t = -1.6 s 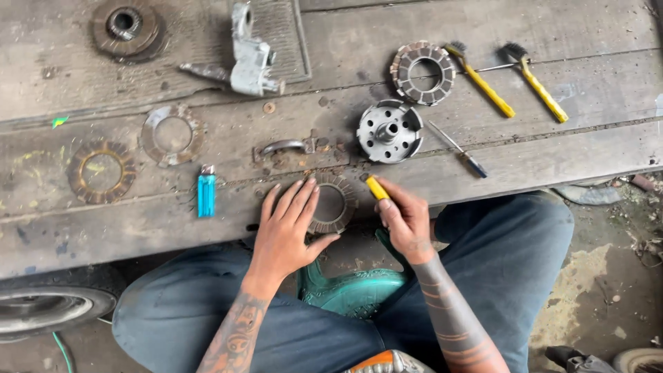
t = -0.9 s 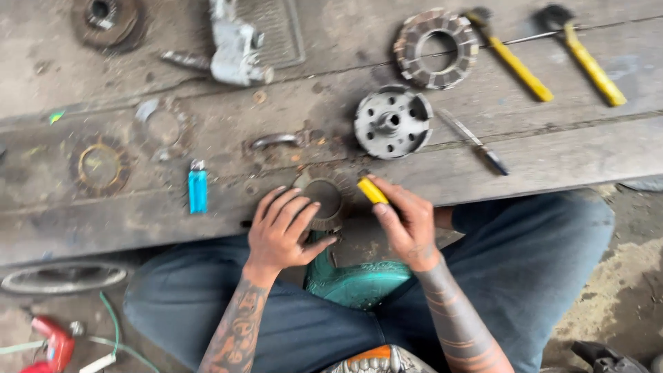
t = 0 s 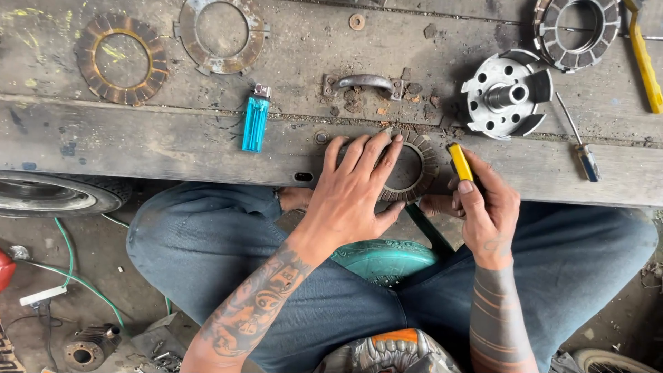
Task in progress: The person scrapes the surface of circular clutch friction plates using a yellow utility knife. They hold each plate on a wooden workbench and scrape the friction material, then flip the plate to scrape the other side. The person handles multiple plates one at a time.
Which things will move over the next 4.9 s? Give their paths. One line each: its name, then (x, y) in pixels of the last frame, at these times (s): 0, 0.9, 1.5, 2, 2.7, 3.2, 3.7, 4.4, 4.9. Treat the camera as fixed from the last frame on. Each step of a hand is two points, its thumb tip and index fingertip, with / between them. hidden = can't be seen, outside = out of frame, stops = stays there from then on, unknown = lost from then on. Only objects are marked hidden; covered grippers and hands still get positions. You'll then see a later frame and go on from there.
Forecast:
yellow utility knife: (463, 170) (428, 176) (426, 172) (428, 165) (428, 161) (426, 161) (422, 161) stops
right hand: (465, 185)/(462, 156) (427, 192)/(433, 163) (429, 185)/(431, 161) (435, 181)/(434, 150) (432, 177)/(431, 146) (431, 175)/(433, 146) (426, 175)/(429, 147) (427, 177)/(430, 145) (425, 179)/(428, 152)

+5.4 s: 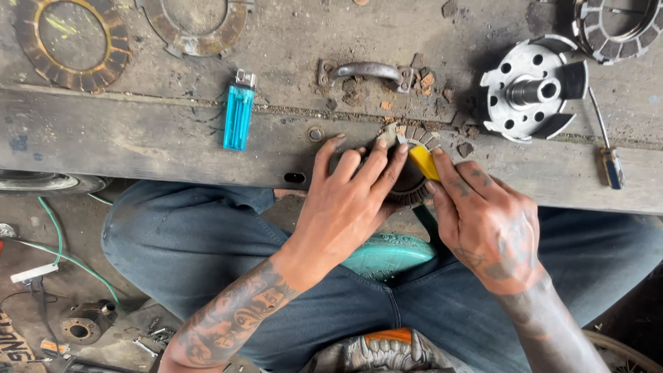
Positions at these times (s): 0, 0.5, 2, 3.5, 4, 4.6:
left hand: (390, 193)/(403, 146) (393, 200)/(402, 142) (401, 198)/(399, 137) stops

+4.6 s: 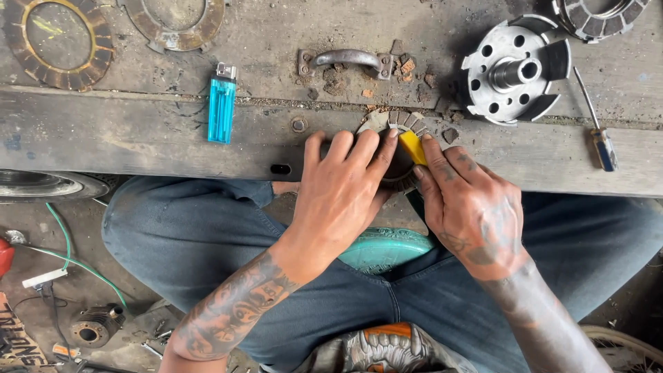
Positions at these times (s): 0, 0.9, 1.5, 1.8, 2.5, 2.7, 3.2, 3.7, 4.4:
yellow utility knife: (415, 150) (416, 145) (414, 150) (416, 147) (406, 143) (409, 143) (454, 150) (457, 154) (451, 152)
dark clutch friction plate: (391, 151) (393, 150) (391, 150) (393, 148) (389, 153) (390, 153) (396, 144) (403, 140) (398, 144)
left hand: (385, 185)/(392, 131) (385, 185)/(392, 125) (388, 189)/(391, 130) (392, 189)/(391, 128) (395, 188)/(382, 127) (394, 185)/(385, 126) (390, 161)/(393, 116) (404, 143)/(401, 94) (402, 143)/(394, 101)
right hand: (422, 169)/(425, 136) (421, 166)/(426, 130) (420, 169)/(424, 136) (422, 166)/(424, 133) (412, 159)/(414, 128) (413, 163)/(417, 129) (466, 166)/(458, 139) (466, 167)/(460, 140) (463, 163)/(452, 138)

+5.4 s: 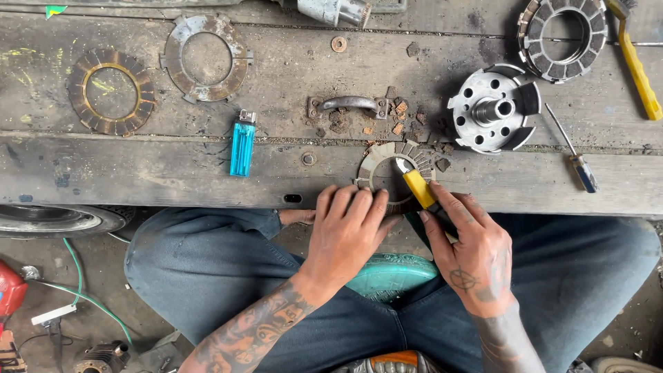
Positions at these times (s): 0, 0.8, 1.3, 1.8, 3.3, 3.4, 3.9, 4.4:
yellow utility knife: (421, 191) (424, 193) (412, 193) (412, 188) (408, 184) (407, 184) (411, 197) (410, 193)
left hand: (397, 218)/(384, 193) (382, 211)/(384, 211) (396, 223)/(392, 175) (395, 222)/(392, 169) (393, 220)/(399, 171) (394, 218)/(399, 169) (392, 219)/(407, 179) (394, 214)/(403, 180)
right hand: (423, 210)/(431, 184) (429, 216)/(438, 184) (418, 214)/(424, 186) (424, 208)/(421, 181) (410, 203)/(412, 176) (409, 202)/(411, 176) (414, 213)/(414, 189) (415, 209)/(412, 183)

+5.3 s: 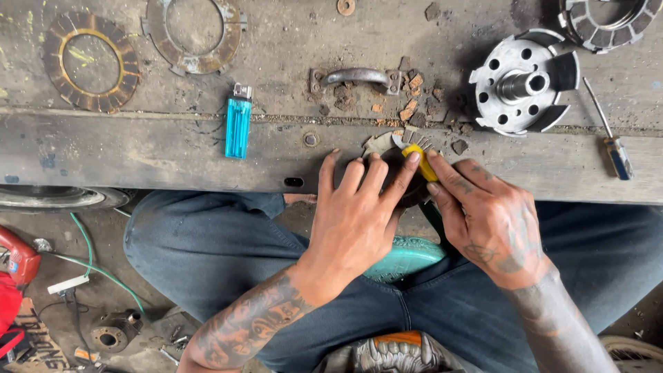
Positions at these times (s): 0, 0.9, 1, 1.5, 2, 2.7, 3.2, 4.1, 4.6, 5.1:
yellow utility knife: (425, 168) (425, 171) (426, 170) (425, 166) (422, 171) (426, 171) (423, 166) (472, 207) (430, 185) (423, 185)
left hand: (395, 207)/(417, 152) (391, 203)/(417, 153) (392, 203)/(419, 155) (391, 204)/(417, 152) (396, 206)/(416, 160) (393, 205)/(424, 161) (392, 205)/(420, 160) (399, 180)/(398, 145) (401, 206)/(392, 177) (400, 219)/(396, 173)
right hand: (435, 185)/(430, 151) (432, 188)/(428, 152) (434, 186)/(428, 152) (433, 183)/(430, 149) (427, 189)/(426, 153) (436, 188)/(431, 154) (431, 183)/(428, 148) (477, 229)/(477, 194) (433, 207)/(444, 181) (429, 205)/(431, 182)

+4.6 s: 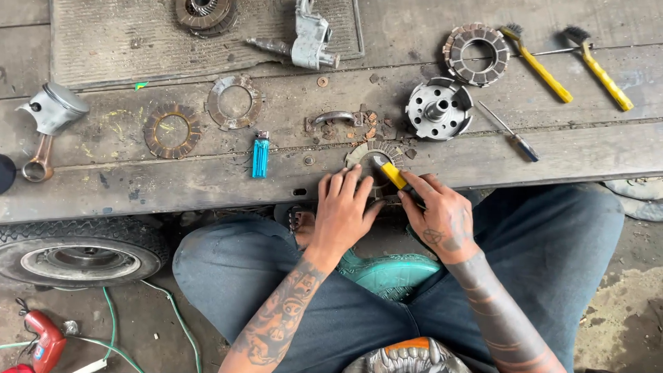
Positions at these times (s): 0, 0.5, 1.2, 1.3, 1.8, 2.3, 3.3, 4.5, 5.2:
yellow utility knife: (395, 176) (391, 178) (390, 172) (389, 171) (385, 165) (386, 171) (395, 175) stops
left hand: (382, 202)/(369, 178) (383, 213)/(371, 173) (386, 206)/(375, 159) (386, 206)/(374, 158) (385, 202)/(371, 153) (387, 198)/(375, 157) (396, 202)/(375, 161) (396, 205)/(393, 166) (394, 202)/(393, 165)
right hand: (400, 191)/(403, 171) (399, 193)/(396, 175) (400, 183)/(392, 169) (400, 183)/(392, 168) (394, 177)/(387, 161) (394, 183)/(388, 168) (403, 187)/(403, 167) (404, 180)/(398, 159) (403, 179)/(398, 162)

